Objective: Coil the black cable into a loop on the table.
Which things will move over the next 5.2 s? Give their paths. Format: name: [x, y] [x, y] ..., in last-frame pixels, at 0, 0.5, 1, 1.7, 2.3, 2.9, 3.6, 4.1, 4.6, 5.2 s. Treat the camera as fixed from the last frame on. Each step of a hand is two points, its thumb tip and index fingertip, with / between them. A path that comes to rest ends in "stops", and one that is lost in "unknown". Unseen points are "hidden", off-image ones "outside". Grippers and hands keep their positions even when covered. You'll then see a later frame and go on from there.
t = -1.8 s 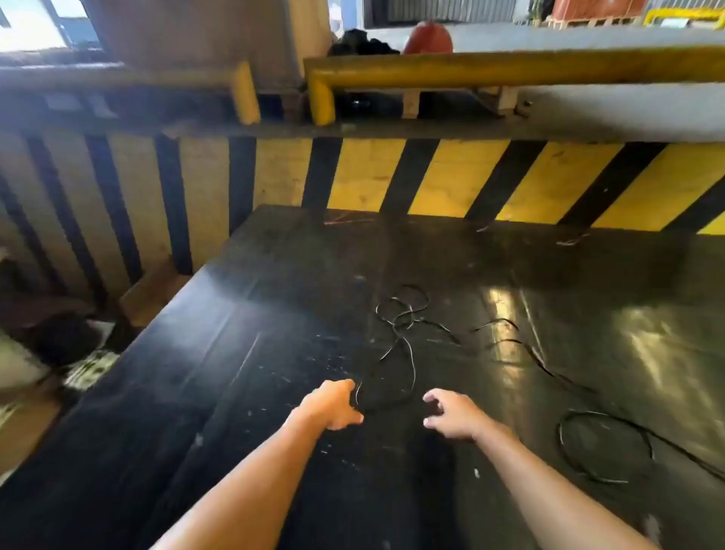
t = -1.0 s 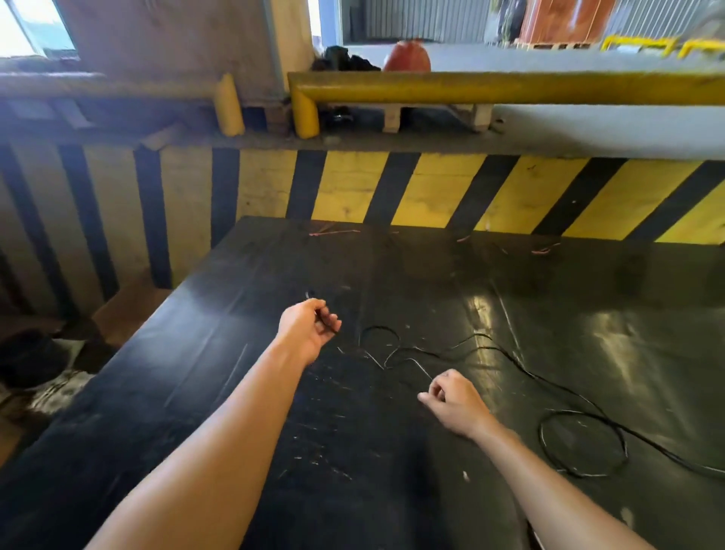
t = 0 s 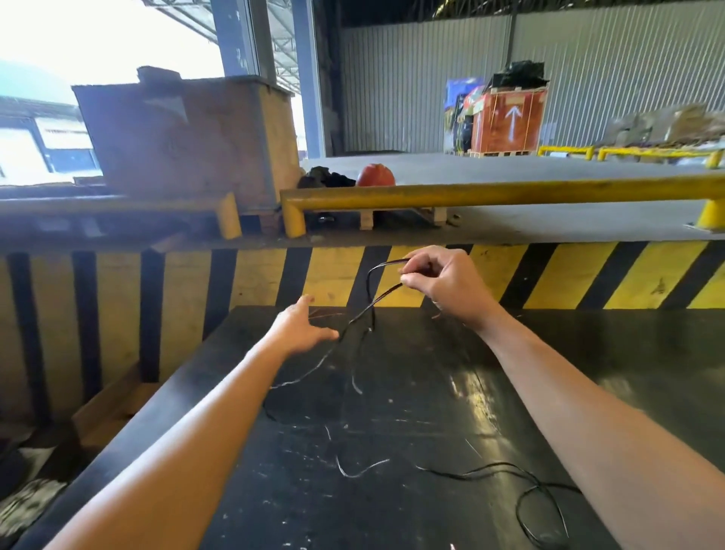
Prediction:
black cable: [368, 312] [448, 353] [374, 357] [358, 269] [343, 285] [325, 278] [303, 290] [358, 294] [292, 272] [331, 216]
left hand: [339, 334]/[312, 298] [322, 282]/[329, 296] [363, 223]/[366, 239] [302, 145]/[343, 135] [362, 227]/[407, 244] [342, 246]/[359, 257] [297, 199]/[316, 199] [367, 244]/[410, 247] [302, 226]/[327, 228] [312, 160]/[349, 152]
right hand: [403, 274]/[399, 274] [462, 236]/[447, 238] [360, 275]/[352, 287] [375, 298]/[370, 308] [395, 248]/[395, 257] [386, 225]/[398, 241] [380, 299]/[389, 314] [379, 239]/[384, 249] [365, 320]/[373, 336] [332, 312]/[337, 339]

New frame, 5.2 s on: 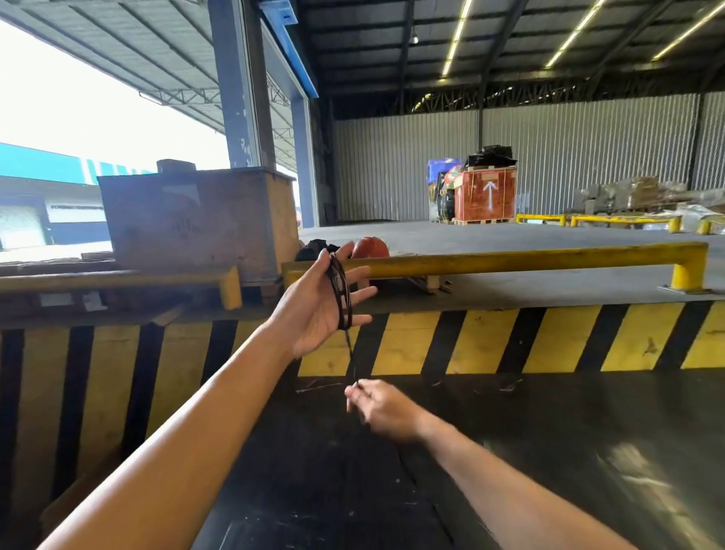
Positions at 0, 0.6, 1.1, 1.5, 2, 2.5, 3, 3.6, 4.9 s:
black cable: [340, 295] [358, 361] [320, 305] [349, 351] [315, 314] [363, 295] [341, 379] [340, 275] [335, 408]
left hand: [329, 253]/[360, 246] [371, 320]/[403, 334] [335, 289]/[344, 290] [361, 308]/[395, 322] [318, 278]/[338, 277] [354, 253]/[392, 251] [367, 357]/[369, 385] [321, 240]/[351, 236] [360, 367]/[370, 395]
right hand: [344, 387]/[350, 414] [389, 296]/[398, 312] [370, 332]/[372, 343] [388, 297]/[393, 311] [359, 355]/[362, 370] [368, 370]/[372, 373] [394, 342]/[395, 344] [380, 380]/[385, 396] [409, 336]/[417, 352]

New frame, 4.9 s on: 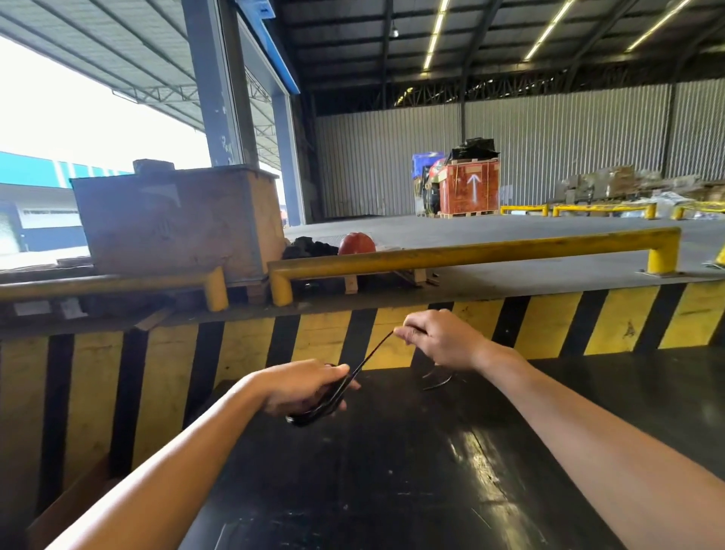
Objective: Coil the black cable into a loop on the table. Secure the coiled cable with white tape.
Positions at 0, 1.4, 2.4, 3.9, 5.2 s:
black cable: [323, 404] [375, 392] [495, 423] outside [495, 460]
white and black tape piece: hidden hidden outside outside [658, 445]
left hand: [346, 362]/[358, 389] [392, 326]/[381, 380] [496, 329]/[488, 386] [482, 535]/outside [522, 407]/[527, 423]
right hand: [394, 329]/[403, 344] [391, 347]/[391, 354] [515, 373]/[513, 369] outside [532, 408]/[522, 404]

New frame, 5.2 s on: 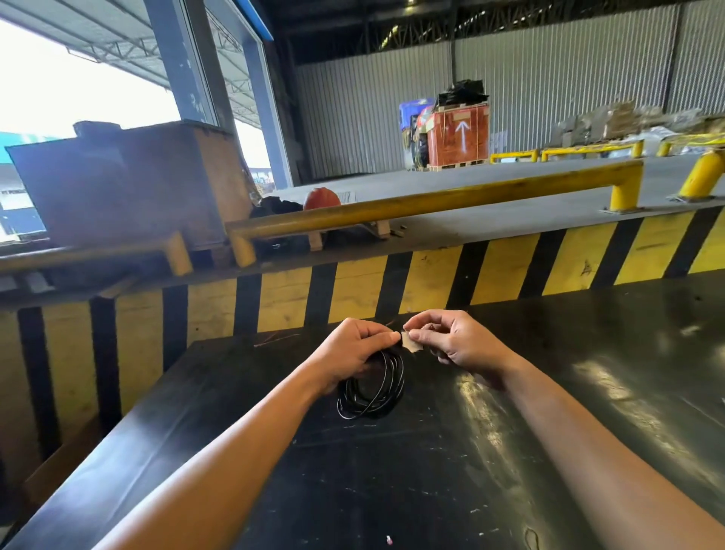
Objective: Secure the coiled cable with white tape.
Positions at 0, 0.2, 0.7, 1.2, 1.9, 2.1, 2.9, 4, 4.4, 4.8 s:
black cable: [372, 382] [371, 374] [378, 372] [381, 371] [397, 356] [400, 356] [395, 363] [407, 400] [387, 479] [394, 483]
white and black tape piece: [411, 340] [405, 332] [417, 321] [434, 308] [435, 316] [439, 314] [414, 328] [447, 393] [422, 477] [432, 489]
left hand: [399, 334]/[405, 348] [393, 323]/[398, 339] [401, 320]/[401, 339] [407, 318]/[399, 341] [413, 297]/[393, 329] [414, 298]/[392, 329] [396, 301]/[392, 332] [406, 403]/[400, 385] [386, 475]/[384, 464] [392, 478]/[393, 466]
right hand: [408, 334]/[401, 332] [403, 351]/[398, 323] [421, 309]/[415, 322] [428, 311]/[431, 300] [414, 319]/[412, 319] [417, 315]/[414, 319] [396, 330]/[405, 320] [443, 377]/[443, 390] outside outside

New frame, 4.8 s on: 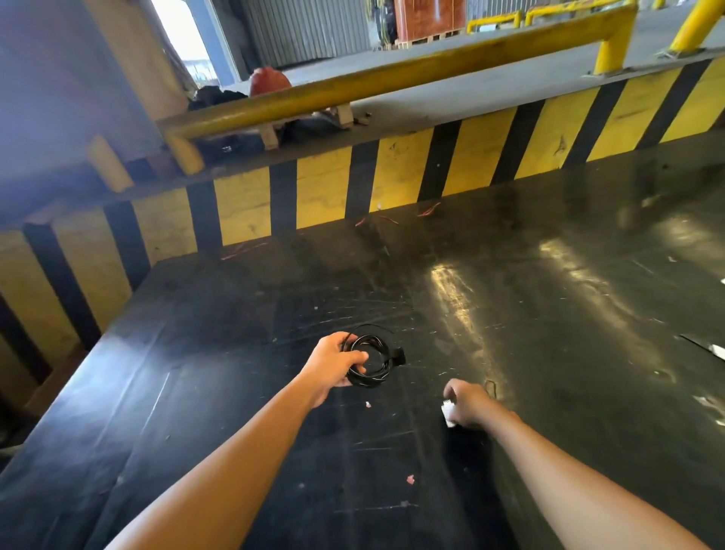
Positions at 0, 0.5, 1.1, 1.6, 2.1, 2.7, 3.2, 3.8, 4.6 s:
black cable: [367, 359] [359, 330] [371, 305] [376, 298] [376, 296] [360, 281] [356, 275] [361, 287] [357, 270]
white and black tape piece: [398, 356] [387, 338] [403, 318] [402, 313] [407, 313] [391, 297] [387, 290] [387, 310] [389, 290]
white and black tape piece: [449, 413] [397, 270] [379, 255] [375, 229] [381, 231] [397, 194] [392, 218] [400, 223] [383, 228]
left hand: [365, 356]/[365, 346] [358, 305]/[364, 305] [370, 263]/[377, 268] [380, 254]/[383, 261] [383, 252]/[392, 261] [366, 237]/[375, 246] [363, 227]/[369, 237] [380, 240]/[387, 241] [364, 216]/[373, 226]
right hand: [448, 411]/[444, 403] [406, 274]/[399, 264] [387, 261]/[382, 257] [389, 239]/[381, 236] [390, 255]/[370, 236] [410, 210]/[401, 217] [377, 251]/[387, 238] [384, 262]/[392, 257] [381, 252]/[389, 251]

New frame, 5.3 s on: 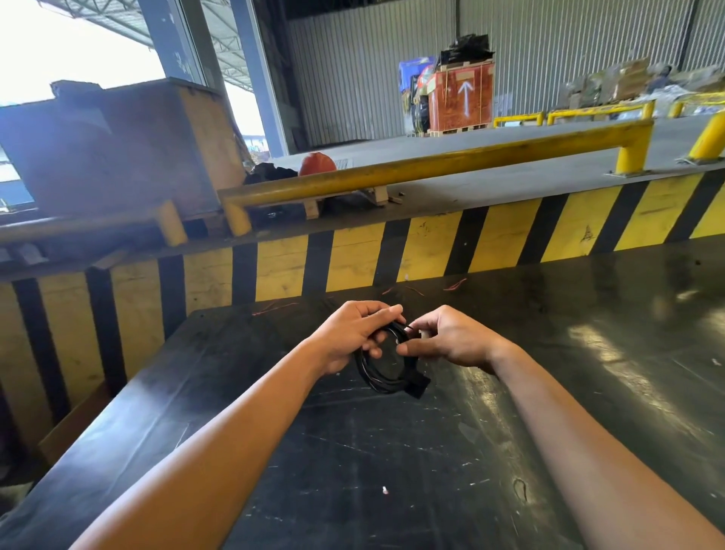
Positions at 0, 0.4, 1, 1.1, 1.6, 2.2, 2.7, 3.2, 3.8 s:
black cable: [386, 358] [402, 320] [398, 320] [401, 319] [405, 314] [399, 328] [411, 352] [403, 373] [396, 382]
white and black tape piece: [416, 384] [419, 356] [411, 355] [413, 354] [414, 351] [399, 364] [382, 382] [369, 396] [363, 376]
white and black tape piece: [410, 331] [434, 313] [429, 310] [428, 310] [421, 316] [412, 312] [418, 327] [413, 347] [420, 367]
left hand: [401, 306]/[406, 322] [393, 324]/[398, 313] [394, 316]/[392, 304] [395, 316]/[392, 302] [403, 313]/[395, 296] [402, 318]/[392, 286] [403, 340]/[393, 280] [396, 359]/[395, 300] [384, 387]/[383, 383]
right hand: [393, 348]/[399, 350] [413, 319]/[414, 323] [422, 315]/[418, 303] [415, 314]/[424, 300] [419, 311]/[425, 317] [405, 311]/[408, 309] [412, 318]/[412, 313] [405, 338]/[413, 342] [420, 358]/[425, 357]

